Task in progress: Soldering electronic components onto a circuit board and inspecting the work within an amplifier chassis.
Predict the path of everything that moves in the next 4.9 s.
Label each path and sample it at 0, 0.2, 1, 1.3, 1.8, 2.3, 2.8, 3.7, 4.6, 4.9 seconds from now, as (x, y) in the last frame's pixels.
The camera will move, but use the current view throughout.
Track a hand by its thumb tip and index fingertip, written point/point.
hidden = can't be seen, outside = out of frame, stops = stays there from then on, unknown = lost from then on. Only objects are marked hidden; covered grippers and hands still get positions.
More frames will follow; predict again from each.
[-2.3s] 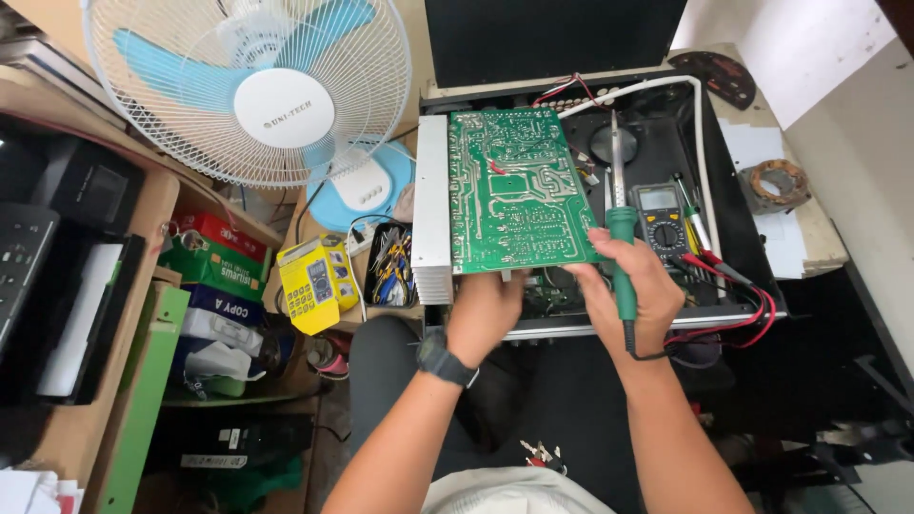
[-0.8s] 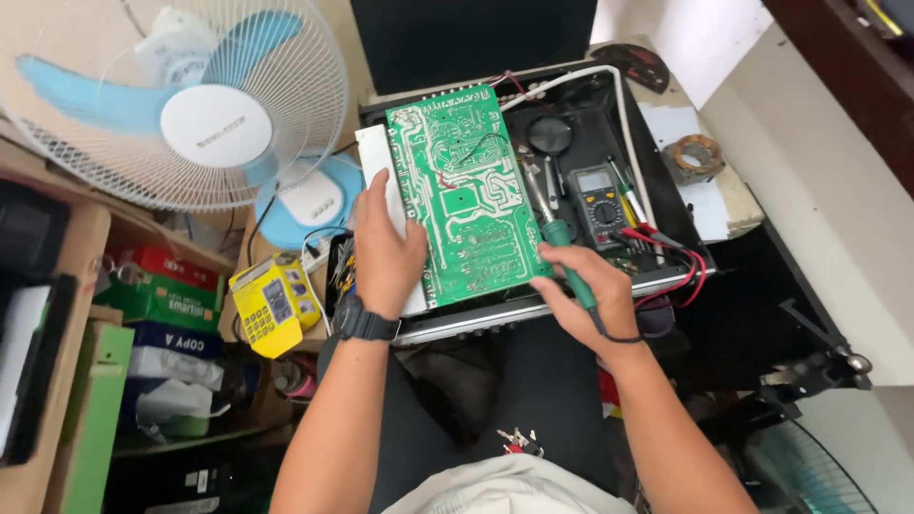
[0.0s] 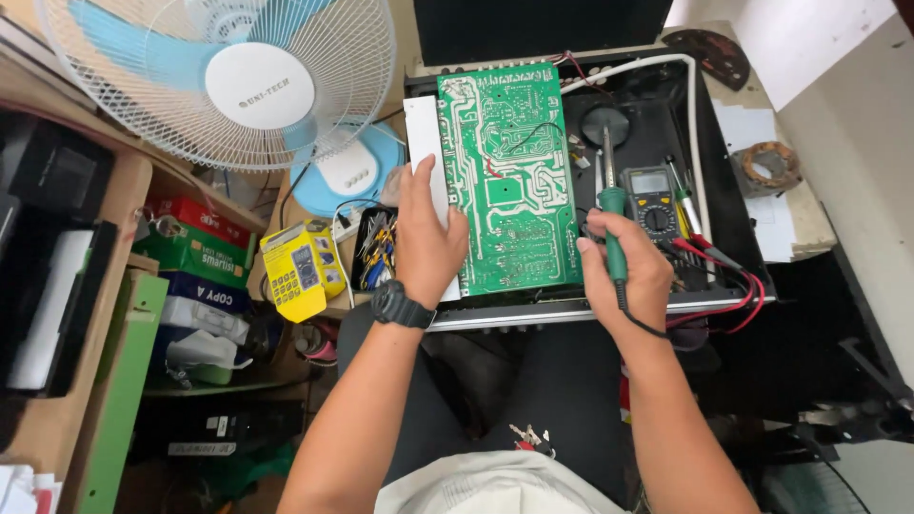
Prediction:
green-handled soldering iron: (611, 211) (612, 218) (719, 231) (735, 244) (783, 263) (864, 288) (857, 262) (835, 234) (821, 207) (824, 213)
solder wire: hidden hidden hidden hidden hidden hidden hidden (589, 236) (551, 243) (537, 236)
left hand: (450, 212)/(430, 153) (451, 217)/(434, 162) (517, 199)/(513, 171) (607, 229)/(608, 238) (591, 232)/(589, 238) (595, 229)/(593, 237) (623, 236)/(628, 226) (584, 229)/(575, 231) (553, 227)/(548, 221) (540, 226)/(536, 202)
right hand: (587, 238)/(592, 221) (589, 239)/(591, 222) (715, 243)/(730, 226) (727, 251)/(745, 238) (789, 274)/(806, 261) outside/(858, 297) (869, 267)/(882, 270) (829, 227)/(848, 223) (803, 193)/(818, 189) (806, 199)/(822, 194)

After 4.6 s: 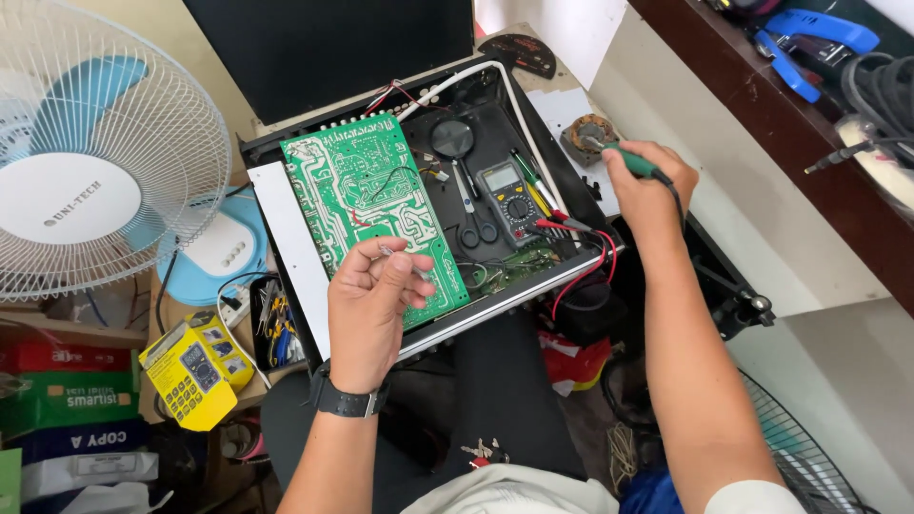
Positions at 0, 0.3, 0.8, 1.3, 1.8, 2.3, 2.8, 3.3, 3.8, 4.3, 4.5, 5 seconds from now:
green-handled soldering iron: (628, 160) (629, 165) (482, 227) (387, 236) (426, 207) (503, 203) (487, 227) (485, 236) (496, 254) (492, 279) stops
solder wire: (408, 266) (394, 263) (386, 277) (308, 282) (307, 287) (329, 295) (364, 280) (372, 276) stops
left hand: (403, 251)/(400, 246) (390, 254)/(383, 232) (397, 272)/(382, 245) (323, 279)/(302, 248) (326, 279)/(311, 257) (336, 293)/(330, 273) (356, 290)/(357, 271) (362, 289)/(363, 277) (363, 290)/(366, 281) stops
right hand: (611, 153)/(621, 146) (613, 157)/(622, 150) (455, 285)/(474, 256) (372, 281)/(381, 263) (418, 242)/(427, 238) (521, 196)/(517, 194) (494, 213)/(495, 217) (492, 222)/(495, 225) (506, 243)/(513, 247) (503, 274)/(510, 275) stops

